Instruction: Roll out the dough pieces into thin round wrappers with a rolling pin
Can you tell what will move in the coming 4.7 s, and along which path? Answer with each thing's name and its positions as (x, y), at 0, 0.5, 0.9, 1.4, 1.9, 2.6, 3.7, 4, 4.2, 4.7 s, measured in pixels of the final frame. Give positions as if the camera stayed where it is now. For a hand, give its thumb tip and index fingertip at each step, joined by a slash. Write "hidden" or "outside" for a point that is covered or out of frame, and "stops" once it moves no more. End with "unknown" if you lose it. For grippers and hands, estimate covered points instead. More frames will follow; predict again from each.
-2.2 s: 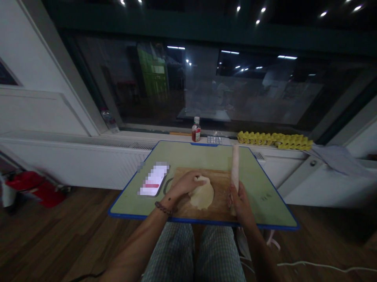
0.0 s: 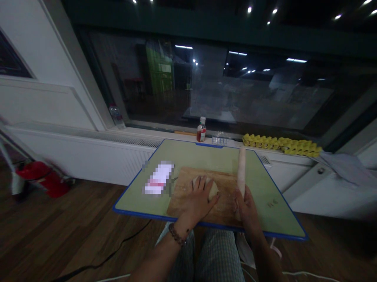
wooden rolling pin: (241, 181) (241, 181) (221, 182) (208, 194) (210, 197) (208, 189) (208, 185) (207, 190) (207, 189) (209, 185)
left hand: (219, 194)/(213, 181) (221, 201)/(216, 186) (196, 179)/(190, 166) (197, 182)/(199, 175) (199, 183)/(201, 173) (202, 169)/(199, 163) (204, 167)/(201, 158) (206, 175)/(203, 166) (206, 177)/(203, 168) (208, 172)/(208, 163)
right hand: (235, 188)/(236, 187) (234, 188)/(235, 184) (227, 193)/(225, 183) (221, 201)/(217, 192) (229, 188)/(224, 181) (223, 175)/(219, 169) (222, 172)/(221, 163) (221, 179)/(220, 168) (222, 181)/(221, 170) (216, 176)/(213, 169)

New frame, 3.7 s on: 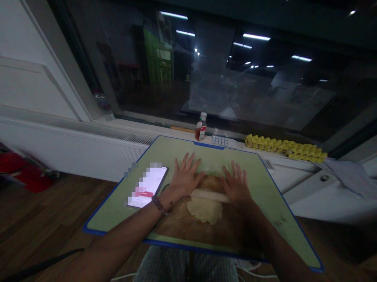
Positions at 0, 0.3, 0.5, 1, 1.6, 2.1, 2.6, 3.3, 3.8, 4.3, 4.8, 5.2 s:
wooden rolling pin: (206, 195) (205, 203) (205, 202) (208, 195) (209, 194) (209, 198) (209, 197) (205, 184) (217, 172) stops
left hand: (203, 174)/(200, 162) (205, 185)/(201, 172) (205, 187)/(202, 175) (207, 180)/(208, 168) (210, 179)/(209, 167) (209, 185)/(212, 173) (210, 184)/(211, 173) (201, 168)/(202, 163) (217, 223)/(209, 194) (220, 221)/(218, 195) (215, 219)/(216, 195) (208, 199)/(207, 193)
right hand: (223, 180)/(222, 170) (223, 189)/(222, 176) (224, 193)/(223, 180) (216, 185)/(212, 176) (215, 184)/(211, 175) (214, 189)/(209, 179) unknown

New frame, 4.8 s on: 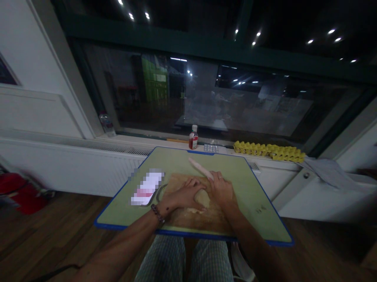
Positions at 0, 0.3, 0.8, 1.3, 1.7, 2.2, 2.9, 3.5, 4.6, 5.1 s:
wooden rolling pin: (206, 173) (207, 172) (206, 172) (209, 169) (201, 185) (203, 182) (199, 196) (200, 199) (200, 212) (223, 180)
flat round dough wrapper: (199, 199) (195, 205) (194, 208) (201, 189) (197, 192) (197, 192) (197, 192) (197, 192) (197, 192) (201, 192)
left hand: (205, 212)/(206, 192) (200, 196)/(198, 191) (200, 194)/(197, 196) (196, 180)/(195, 173) (195, 170)/(193, 163) (198, 177)/(200, 169) (198, 181)/(201, 174) (199, 186)/(204, 177) (186, 228)/(197, 215) (201, 183)/(203, 180)
right hand: (211, 179)/(212, 175) (212, 178)/(212, 175) (212, 178)/(212, 175) (214, 176)/(213, 171) (202, 188)/(200, 184) (209, 177)/(207, 176) (205, 188)/(202, 179) (206, 192)/(201, 183) (206, 215)/(205, 207) (224, 183)/(220, 188)

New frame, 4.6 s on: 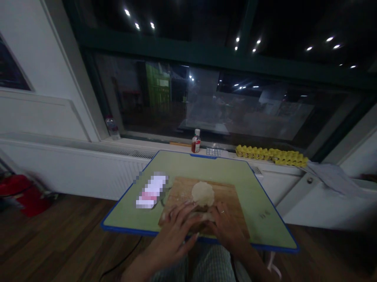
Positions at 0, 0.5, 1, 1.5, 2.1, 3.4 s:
wooden rolling pin: (203, 216) (227, 185) (226, 184) (227, 186) (222, 183) (218, 191)
flat round dough wrapper: (203, 193) (204, 196) (204, 195) (204, 199) (204, 206) (204, 198)
left hand: (191, 232)/(202, 219) (204, 187)/(206, 184) (206, 190)/(203, 178) (205, 193)/(200, 186) (197, 185)/(195, 178) (210, 196)/(212, 191)
right hand: (210, 219)/(208, 211) (228, 187)/(223, 192) (222, 189)/(222, 190) (222, 190)/(223, 191) (222, 189)/(219, 192) (222, 198)/(218, 187)

